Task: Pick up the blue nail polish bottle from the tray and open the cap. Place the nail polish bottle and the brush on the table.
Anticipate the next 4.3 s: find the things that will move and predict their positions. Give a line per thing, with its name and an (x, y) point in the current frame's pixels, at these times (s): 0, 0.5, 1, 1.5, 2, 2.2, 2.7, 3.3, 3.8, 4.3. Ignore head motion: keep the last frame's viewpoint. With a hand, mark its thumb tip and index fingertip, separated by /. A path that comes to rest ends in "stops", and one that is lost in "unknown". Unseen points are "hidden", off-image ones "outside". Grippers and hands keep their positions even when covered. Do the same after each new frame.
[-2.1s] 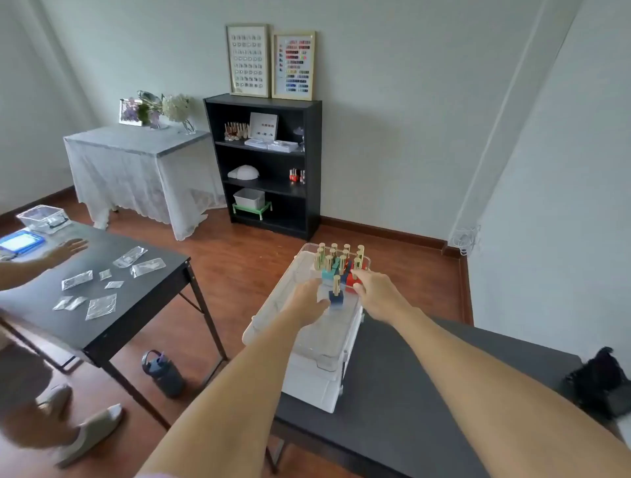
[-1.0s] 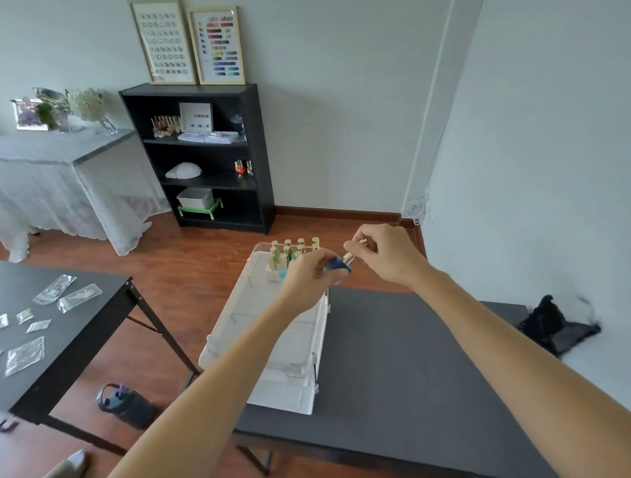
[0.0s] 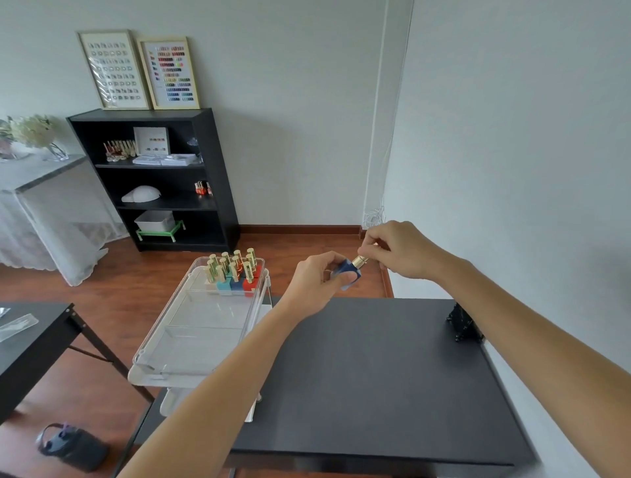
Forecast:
blue nail polish bottle: (347, 273) (343, 271) (346, 269) (348, 269) (345, 266) (347, 267) (349, 269) (343, 308) (334, 339) (332, 342)
gold nail polish cap with brush: (363, 259) (359, 259) (363, 257) (367, 257) (381, 247) (384, 247) (390, 253) (393, 304) (389, 339) (388, 347)
left hand: (353, 272)/(351, 264) (349, 271)/(347, 264) (352, 270)/(350, 261) (355, 270)/(354, 262) (351, 266)/(349, 259) (353, 268)/(352, 261) (355, 270)/(354, 263) (349, 316)/(344, 310) (339, 344)/(333, 340) (339, 347)/(330, 338)
right hand: (360, 249)/(368, 259) (354, 247)/(366, 259) (359, 246)/(370, 257) (364, 253)/(368, 255) (385, 251)/(382, 248) (387, 251)/(385, 248) (391, 256)/(389, 254) (393, 308)/(388, 316) (384, 345)/(386, 344) (384, 354)/(387, 348)

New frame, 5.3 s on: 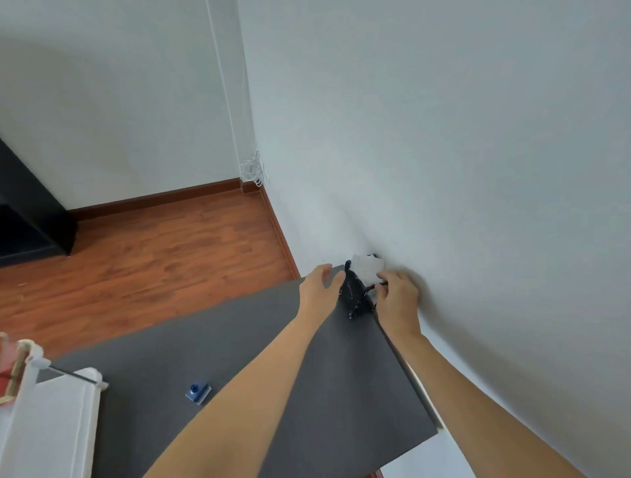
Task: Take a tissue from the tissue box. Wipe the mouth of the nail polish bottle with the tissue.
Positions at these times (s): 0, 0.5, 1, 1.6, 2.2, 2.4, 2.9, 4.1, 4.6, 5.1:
small white tissue: hidden hidden hidden hidden (379, 271) (398, 241) (361, 264) (188, 395) (213, 390) (201, 368)
left hand: (342, 272)/(331, 265) (353, 269)/(347, 260) (354, 268)/(347, 259) (354, 268)/(346, 258) (353, 270)/(346, 259) (353, 269)/(346, 260) (341, 250)/(357, 244) (177, 377)/(181, 392) (204, 399)/(197, 384) (198, 398)/(187, 399)
right hand: (385, 287)/(380, 276) (394, 297)/(382, 286) (394, 263)/(385, 263) (396, 287)/(386, 279) (401, 277)/(393, 280) (415, 247)/(406, 254) (378, 253)/(379, 267) (194, 390)/(190, 384) (228, 380)/(219, 387) (219, 361)/(212, 370)

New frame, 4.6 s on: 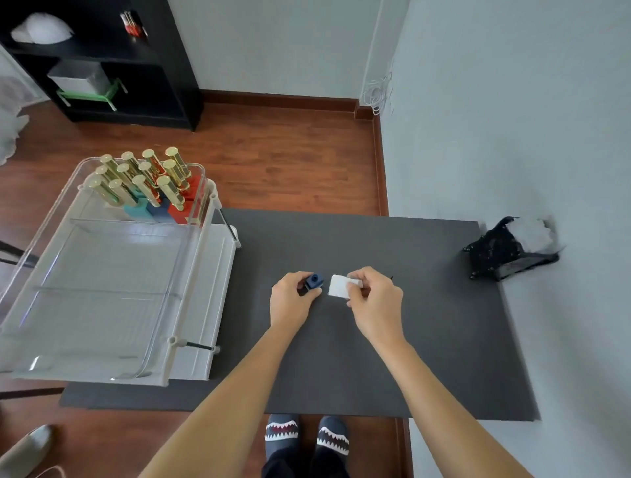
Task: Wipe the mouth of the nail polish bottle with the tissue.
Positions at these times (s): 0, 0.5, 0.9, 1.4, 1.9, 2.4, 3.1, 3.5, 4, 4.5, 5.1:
blue nail polish bottle: (313, 284) (333, 277) (352, 278) (392, 290) (381, 254) (385, 253) (412, 253) (416, 236) (416, 239) (417, 233) (405, 222)
small white tissue: (342, 287) (359, 261) (377, 269) (421, 277) (409, 232) (419, 233) (445, 235) (448, 209) (452, 211) (447, 197) (447, 203)
left hand: (319, 291)/(314, 276) (343, 286)/(333, 283) (369, 289)/(360, 294) (415, 312)/(401, 315) (408, 268)/(388, 276) (411, 271)/(400, 270) (437, 275)/(422, 269) (438, 253)/(427, 248) (445, 256)/(431, 253) (446, 243)/(431, 252) (426, 232)/(413, 227)
right hand: (358, 284)/(348, 286) (377, 263)/(371, 268) (401, 263)/(374, 275) (423, 292)/(428, 266) (410, 235)/(417, 233) (433, 246)/(409, 222) (454, 235)/(429, 239) (466, 202)/(445, 204) (454, 223)/(435, 213) (455, 200)/(434, 218) (485, 163)/(436, 229)

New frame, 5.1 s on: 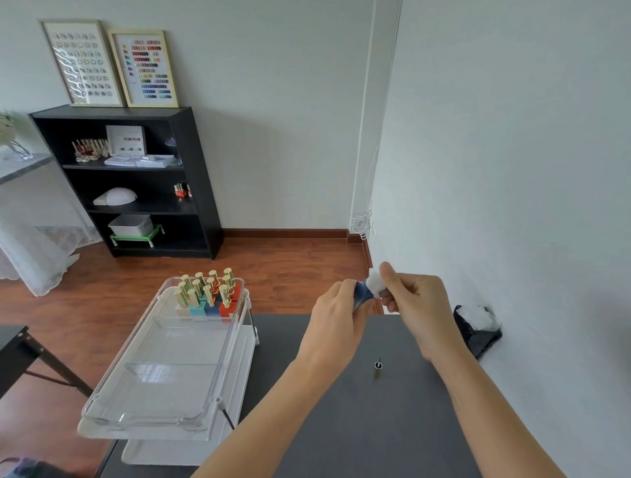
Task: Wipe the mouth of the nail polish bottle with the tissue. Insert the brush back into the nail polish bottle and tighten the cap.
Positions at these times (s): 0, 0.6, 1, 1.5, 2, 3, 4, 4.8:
blue nail polish bottle: (361, 295) (373, 293) (370, 295) (371, 297) (361, 297) (322, 359) (334, 335) (337, 290)
gold nail polish cap with brush: (378, 368) (378, 368) (378, 368) (378, 368) (378, 368) (378, 368) (377, 330) (385, 268)
small white tissue: (375, 282) (380, 275) (393, 283) (386, 286) (371, 285) (355, 399) stops
left hand: (369, 297)/(364, 296) (381, 299)/(383, 294) (378, 299)/(373, 297) (384, 305)/(373, 309) (371, 300)/(363, 307) (326, 366)/(322, 359) (339, 341)/(337, 334) (343, 297)/(347, 286)
right hand: (381, 263)/(371, 294) (385, 266)/(372, 278) (392, 269)/(394, 273) (387, 292)/(377, 293) (370, 284)/(367, 284) (372, 396)/(371, 390) (376, 341)/(376, 337) (391, 272)/(385, 261)

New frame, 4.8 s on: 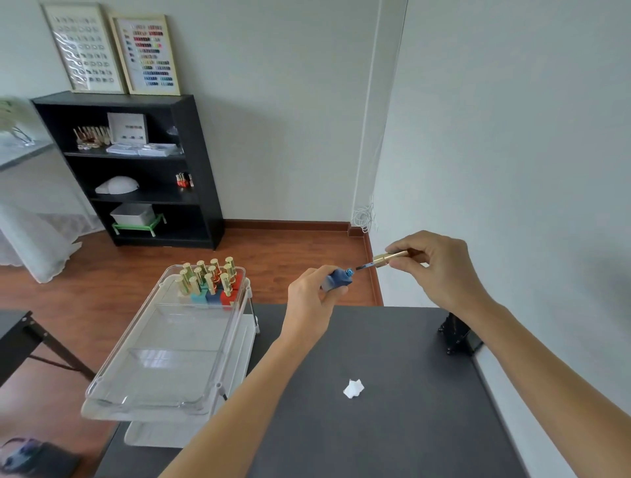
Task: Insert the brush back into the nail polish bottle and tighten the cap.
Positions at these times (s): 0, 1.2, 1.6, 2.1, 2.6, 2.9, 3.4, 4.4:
blue nail polish bottle: (338, 280) (343, 283) (344, 281) (345, 282) (350, 279) (347, 280) (352, 283) (347, 287)
gold nail polish cap with brush: (386, 258) (369, 270) (369, 268) (367, 269) (372, 269) (370, 266) (371, 272) (368, 272)
left hand: (344, 287)/(348, 276) (352, 290)/(354, 278) (352, 287)/(355, 277) (353, 289)/(355, 279) (356, 285)/(357, 273) (354, 286)/(356, 276) (359, 290)/(361, 281) (353, 294)/(355, 285)
right hand: (393, 262)/(387, 251) (371, 243)/(394, 279) (377, 270)/(372, 265) (367, 263)/(374, 261) (375, 248)/(398, 277) (377, 274)/(369, 260) (376, 266)/(379, 272) (365, 271)/(366, 271)

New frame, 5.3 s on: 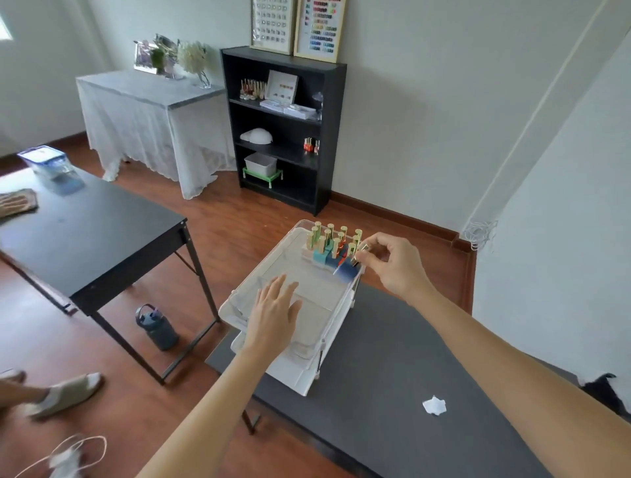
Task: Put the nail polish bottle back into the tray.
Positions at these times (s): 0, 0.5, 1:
blue nail polish bottle: (346, 271) (322, 273) (320, 278)
gold nail polish cap with brush: (360, 253) (327, 258) (324, 261)
right hand: (356, 253)/(360, 254) (321, 262)/(327, 262) (317, 268)/(321, 253)

